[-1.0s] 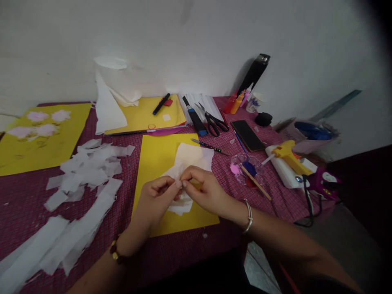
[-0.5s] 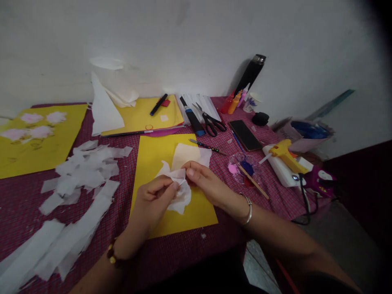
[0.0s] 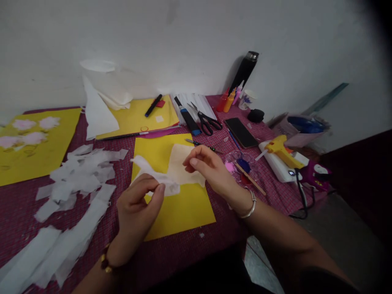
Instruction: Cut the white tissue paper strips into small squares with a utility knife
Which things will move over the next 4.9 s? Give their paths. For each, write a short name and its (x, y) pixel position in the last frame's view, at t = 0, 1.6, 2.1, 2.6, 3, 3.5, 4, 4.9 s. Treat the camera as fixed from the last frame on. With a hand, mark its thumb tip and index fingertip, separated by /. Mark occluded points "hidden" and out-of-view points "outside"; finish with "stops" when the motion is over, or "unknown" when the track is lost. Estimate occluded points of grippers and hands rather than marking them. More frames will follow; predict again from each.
white tissue paper strip: (156, 176) (171, 185) (169, 183) (166, 180) (164, 179) (157, 174) (155, 174) (150, 176)
thin white tissue ply: hidden (185, 184) (178, 157) (181, 155) stops
left hand: (164, 186)/(165, 194) (178, 198)/(172, 213) unknown
right hand: (187, 162)/(191, 162) (182, 174)/(186, 174) (195, 153)/(199, 154) (193, 162)/(189, 159) (175, 187)/(173, 185) (175, 187)/(173, 186) (173, 188)/(173, 185) (173, 191)/(173, 192)

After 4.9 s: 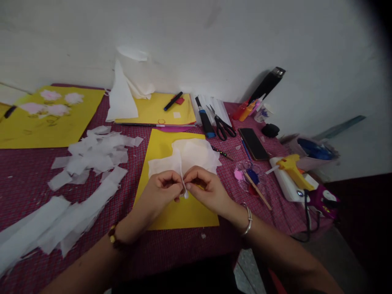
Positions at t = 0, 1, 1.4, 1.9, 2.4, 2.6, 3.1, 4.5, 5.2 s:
left hand: (184, 186)/(182, 190) (186, 186)/(184, 192) (183, 189)/(185, 190) (187, 187)/(184, 187) (192, 189)/(190, 194) (189, 185)/(189, 196) (192, 190)/(193, 202) (192, 192)/(193, 204) (188, 193)/(189, 200)
right hand: (186, 185)/(186, 187) (187, 188)/(188, 188) (187, 191)/(190, 186) (195, 180)/(191, 170) (192, 177)/(194, 187) (191, 181)/(194, 190) (191, 190)/(191, 201) (192, 187)/(193, 199) (193, 186)/(199, 195)

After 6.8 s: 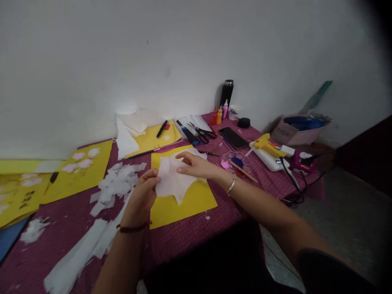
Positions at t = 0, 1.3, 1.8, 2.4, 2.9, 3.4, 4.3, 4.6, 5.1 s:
white tissue paper strip: (173, 179) (173, 158) (165, 163) (182, 168) (173, 169) (176, 169) (177, 170) (175, 171) (176, 177)
left hand: (162, 181)/(158, 178) (145, 167)/(147, 172) (147, 166)/(131, 154) (170, 176)/(168, 176) (158, 169)/(155, 169) (167, 174)/(166, 171) (163, 173)/(166, 168) (167, 175)/(165, 169) (159, 177)/(158, 174)
right hand: (176, 170)/(176, 161) (196, 140)/(197, 143) (202, 136)/(204, 139) (188, 151)/(188, 151) (187, 157)/(188, 156) (187, 154)/(188, 156) (180, 164)/(182, 166) (185, 165)/(184, 165) (195, 167)/(187, 168)

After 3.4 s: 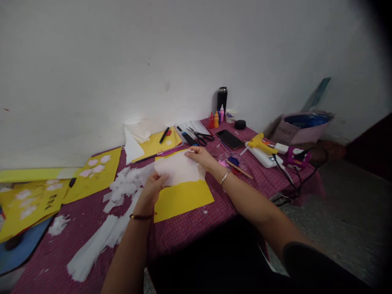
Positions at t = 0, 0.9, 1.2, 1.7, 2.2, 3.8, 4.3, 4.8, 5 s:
white tissue paper strip: (176, 168) (176, 169) (175, 170) (175, 176) (175, 176) (167, 169) (152, 171) (148, 170) (149, 170)
left hand: (168, 172)/(167, 170) (163, 171)/(167, 168) (167, 174)/(166, 169) (161, 175)/(160, 173) (158, 173)/(159, 174) (173, 174)/(171, 170) (150, 174)/(147, 173) (145, 173)/(141, 172) (142, 174)/(137, 174)
right hand: (185, 155)/(186, 157) (179, 164)/(181, 166) (183, 164)/(183, 165) (192, 166)/(185, 167) (192, 167)/(186, 168) (178, 167)/(178, 165) (199, 142)/(196, 140) (201, 142)/(203, 138) (199, 138)/(198, 135)

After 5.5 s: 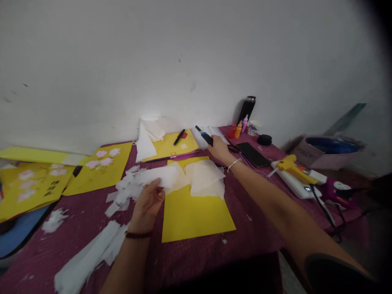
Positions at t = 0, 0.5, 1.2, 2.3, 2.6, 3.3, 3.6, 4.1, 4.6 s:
white tissue paper strip: (162, 177) (163, 176) (165, 175) (166, 175) (167, 176) (173, 176) (170, 177) stops
blue and black utility knife: (207, 138) (207, 171) (200, 183) stops
right hand: (211, 145)/(212, 137) (213, 181)/(205, 166) (209, 190)/(200, 175) stops

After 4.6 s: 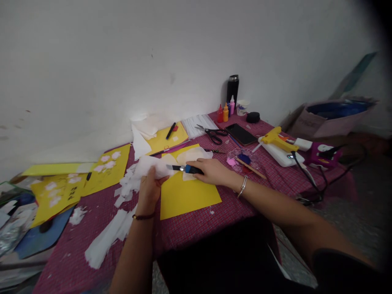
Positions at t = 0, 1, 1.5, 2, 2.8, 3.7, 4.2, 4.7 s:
white tissue paper strip: (156, 167) (156, 167) (160, 168) (167, 170) (170, 172) (172, 169) stops
left hand: (156, 166)/(157, 168) (162, 169)/(160, 174) (166, 170)/(165, 171) (173, 173)/(171, 169) (178, 175)/(177, 170) (168, 171)/(165, 176) (166, 173)/(164, 176) (169, 175)/(166, 179)

